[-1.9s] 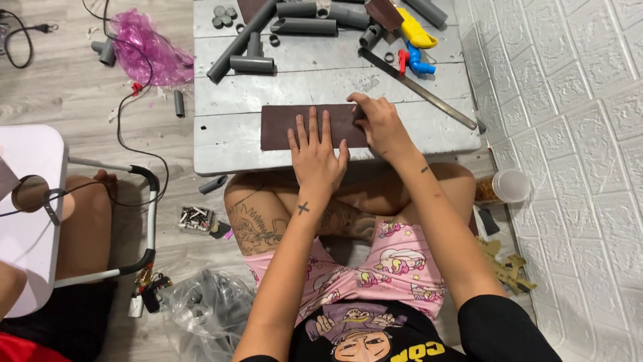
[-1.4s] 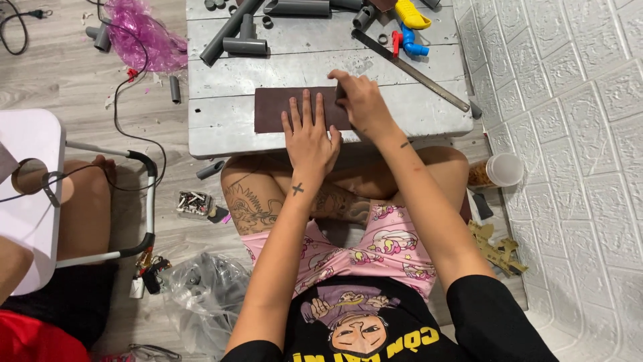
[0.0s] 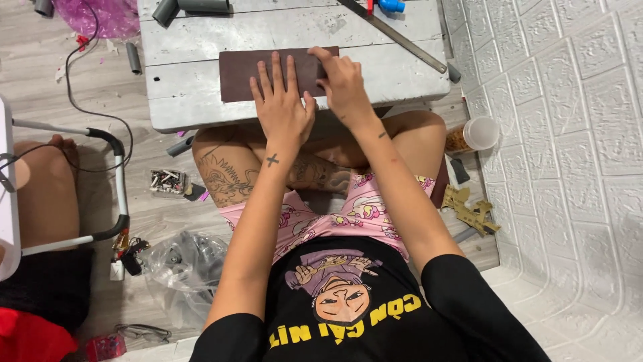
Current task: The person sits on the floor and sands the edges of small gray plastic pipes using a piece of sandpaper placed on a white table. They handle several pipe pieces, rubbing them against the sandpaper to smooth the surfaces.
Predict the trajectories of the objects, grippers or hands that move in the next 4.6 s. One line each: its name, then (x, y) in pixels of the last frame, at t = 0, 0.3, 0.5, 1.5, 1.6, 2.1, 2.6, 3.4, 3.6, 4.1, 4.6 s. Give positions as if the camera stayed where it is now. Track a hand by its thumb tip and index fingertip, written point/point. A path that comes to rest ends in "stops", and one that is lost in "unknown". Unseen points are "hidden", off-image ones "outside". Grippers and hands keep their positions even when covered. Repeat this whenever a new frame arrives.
short gray plastic pipe: (321, 70) (317, 64) (314, 66) (318, 75) (308, 67) (311, 70) (310, 57) (308, 55) (308, 57) (309, 57) (314, 51)
right hand: (325, 81)/(311, 50) (320, 72)/(306, 43) (317, 72)/(303, 44) (321, 82)/(307, 54) (313, 75)/(298, 47) (314, 79)/(301, 45) (315, 74)/(321, 19) (302, 71)/(296, 25) (308, 68)/(298, 45) (313, 70)/(303, 48) (314, 61)/(313, 38)

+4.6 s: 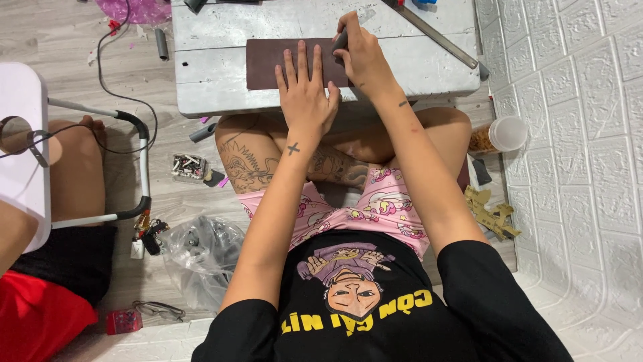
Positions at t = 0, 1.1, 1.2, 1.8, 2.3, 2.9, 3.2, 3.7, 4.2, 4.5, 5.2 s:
brown sandpaper sheet: (305, 63) (303, 63) (302, 63) (303, 62) (302, 64) (303, 62) (302, 62) (307, 66) (312, 47) (312, 48) (317, 43)
short gray plastic pipe: (341, 43) (351, 66) (353, 72) (357, 59) (362, 64) (361, 66) (358, 55) (379, 43) (351, 67) (350, 67) (400, 53)
left hand: (329, 84)/(316, 47) (329, 85)/(312, 46) (328, 84)/(312, 46) (330, 83)/(313, 45) (328, 84)/(313, 46) (339, 77)/(313, 45) (341, 78)/(312, 45) (342, 88)/(318, 51) (349, 93)/(317, 46) (347, 97)/(314, 55) (324, 94)/(317, 47)
right hand: (340, 54)/(341, 30) (351, 75)/(350, 55) (353, 78)/(353, 60) (358, 67)/(359, 49) (361, 71)/(364, 52) (363, 74)/(366, 54) (359, 63)/(359, 45) (362, 57)/(387, 27) (350, 82)/(339, 48) (357, 86)/(355, 34) (392, 64)/(396, 41)

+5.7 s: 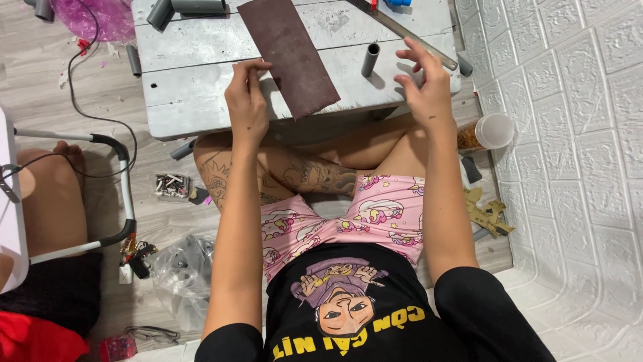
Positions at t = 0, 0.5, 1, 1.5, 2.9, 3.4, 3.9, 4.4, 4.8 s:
brown sandpaper sheet: (288, 55) (301, 52) (299, 64) (302, 66) (300, 74) (300, 70) (302, 75) stops
short gray plastic pipe: (370, 59) (370, 59) (370, 59) (387, 58) (376, 62) (370, 63) (371, 54) (373, 69) (372, 56)
left hand: (256, 71)/(267, 66) (308, 97)/(298, 58) (311, 93)/(301, 70) (310, 93)/(304, 73) (351, 91)/(349, 51) (360, 87)/(350, 47) (362, 90)/(353, 48) stops
right hand: (398, 79)/(405, 39) (377, 73)/(376, 34) (385, 78)/(390, 24) (382, 76)/(384, 53) (369, 80)/(372, 64) (368, 80)/(366, 66) (369, 71)/(367, 55) (369, 85)/(366, 68) (367, 74)/(365, 60)

